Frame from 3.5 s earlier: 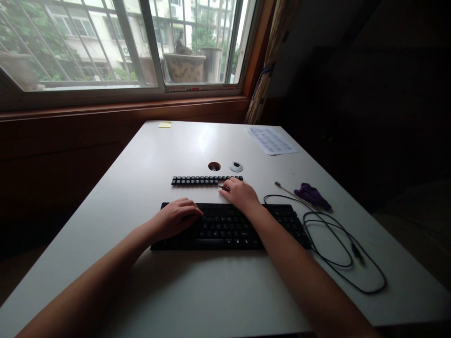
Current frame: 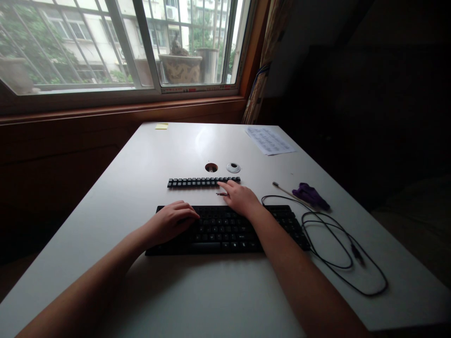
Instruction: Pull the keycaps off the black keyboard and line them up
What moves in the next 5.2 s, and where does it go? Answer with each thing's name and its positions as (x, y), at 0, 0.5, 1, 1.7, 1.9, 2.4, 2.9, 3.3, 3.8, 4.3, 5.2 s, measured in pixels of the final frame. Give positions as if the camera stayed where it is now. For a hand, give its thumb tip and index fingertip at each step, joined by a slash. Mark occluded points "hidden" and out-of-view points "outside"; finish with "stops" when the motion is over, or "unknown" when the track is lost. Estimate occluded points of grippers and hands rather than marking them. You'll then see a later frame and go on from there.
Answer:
wire keycap puller: (225, 194) (225, 195) (232, 190) (249, 191) (240, 200) (230, 203) (238, 201) (237, 202) (227, 203) (210, 208) (226, 199)
black keycap: hidden hidden hidden hidden hidden hidden (228, 216) (228, 213) (212, 208) (193, 211) (188, 206)
left hand: (193, 220)/(201, 220) (193, 220)/(201, 220) (193, 220)/(201, 220) (193, 219)/(201, 220) (193, 219)/(200, 220) (193, 220)/(200, 220) (193, 219)/(201, 220) (194, 219)/(201, 220) (192, 217)/(200, 213) (192, 217)/(194, 208) (183, 212)/(186, 202)
right hand: (225, 196)/(219, 183) (226, 196)/(219, 181) (228, 187)/(222, 180) (247, 176)/(251, 200) (231, 193)/(237, 209) (222, 200)/(228, 212) (231, 193)/(242, 211) (233, 191)/(244, 209) (226, 191)/(229, 210) (211, 200)/(211, 218) (230, 189)/(230, 207)

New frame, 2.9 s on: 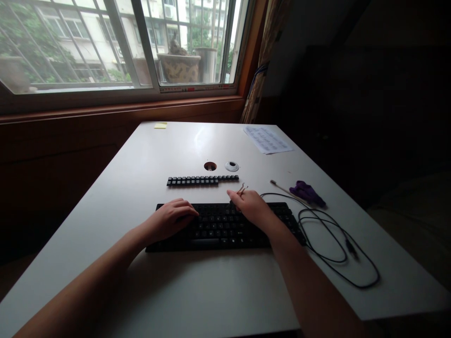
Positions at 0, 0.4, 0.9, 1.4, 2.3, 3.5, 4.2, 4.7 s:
wire keycap puller: (236, 199) (236, 200) (226, 200) (209, 205) (225, 197) (213, 210) hidden hidden
black keycap: (227, 213) (227, 210) (211, 205) (193, 208) (187, 203) (193, 207) (194, 211) (194, 211)
left hand: (192, 217)/(200, 217) (193, 217)/(200, 217) (191, 214)/(199, 210) (191, 215)/(194, 206) (183, 209)/(186, 199) (187, 214)/(191, 207) (190, 216)/(190, 210) (191, 219)/(192, 207)
right hand: (230, 191)/(241, 208) (232, 189)/(242, 207) (225, 189)/(227, 207) (210, 198)/(210, 215) (228, 187)/(228, 204) (210, 203)/(207, 204) (198, 216)/(195, 210) (199, 215)/(196, 210)

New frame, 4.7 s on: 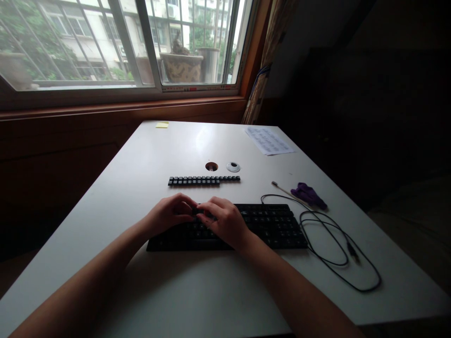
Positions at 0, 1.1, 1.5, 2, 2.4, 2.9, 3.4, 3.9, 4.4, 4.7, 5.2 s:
wire keycap puller: hidden (237, 189) (234, 193) (230, 193) stops
black keycap: (195, 211) (224, 188) (224, 188) (223, 185) stops
left hand: (193, 219)/(194, 207) (191, 213)/(194, 214) stops
right hand: (200, 216)/(197, 210) (229, 188)/(227, 185) (232, 193)/(224, 188) (230, 194)/(224, 184) (232, 190)/(225, 185) (232, 193)/(222, 185) (231, 193)/(221, 184) stops

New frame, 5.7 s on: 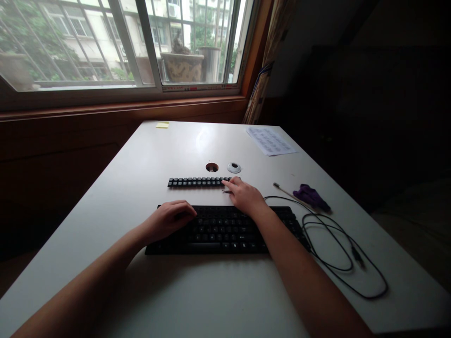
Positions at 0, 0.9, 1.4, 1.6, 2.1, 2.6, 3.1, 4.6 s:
wire keycap puller: (229, 192) (229, 192) (234, 190) (240, 187) (253, 182) (251, 205) (234, 215) (232, 210)
right hand: (232, 194)/(224, 182) (231, 194)/(224, 182) (234, 190)/(227, 179) (235, 183)/(233, 181) (255, 170)/(247, 177) (245, 202)/(243, 208) (230, 212)/(233, 216) (236, 202)/(230, 207)

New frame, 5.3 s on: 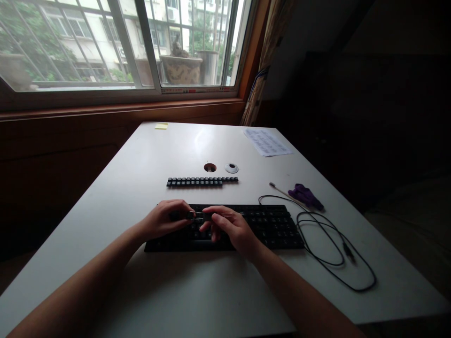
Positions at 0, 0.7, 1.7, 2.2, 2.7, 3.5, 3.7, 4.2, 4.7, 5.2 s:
wire keycap puller: (208, 216) (209, 218) (230, 210) (229, 211) (223, 221) (223, 232) (222, 235) (226, 231) (241, 190) (239, 190)
black keycap: (191, 215) (189, 216) (189, 209) (191, 212) (191, 213) (198, 221) (198, 222) (205, 216) (231, 189) (228, 187)
left hand: (190, 222)/(193, 216) (188, 219)/(191, 215) (185, 212)/(187, 206) (185, 214)/(190, 208) (189, 219)/(191, 211) (193, 225)/(195, 218) (195, 226)/(196, 220) (196, 226)/(199, 215) (194, 217)/(199, 218) (194, 218)/(199, 218)
right hand: (214, 217)/(204, 212) (216, 220)/(204, 215) (231, 210)/(222, 208) (226, 212)/(221, 210) (221, 217)/(213, 214) (206, 226)/(203, 218) (205, 227)/(202, 219) (212, 221)/(209, 215) (234, 191)/(233, 189) (231, 190)/(229, 187)

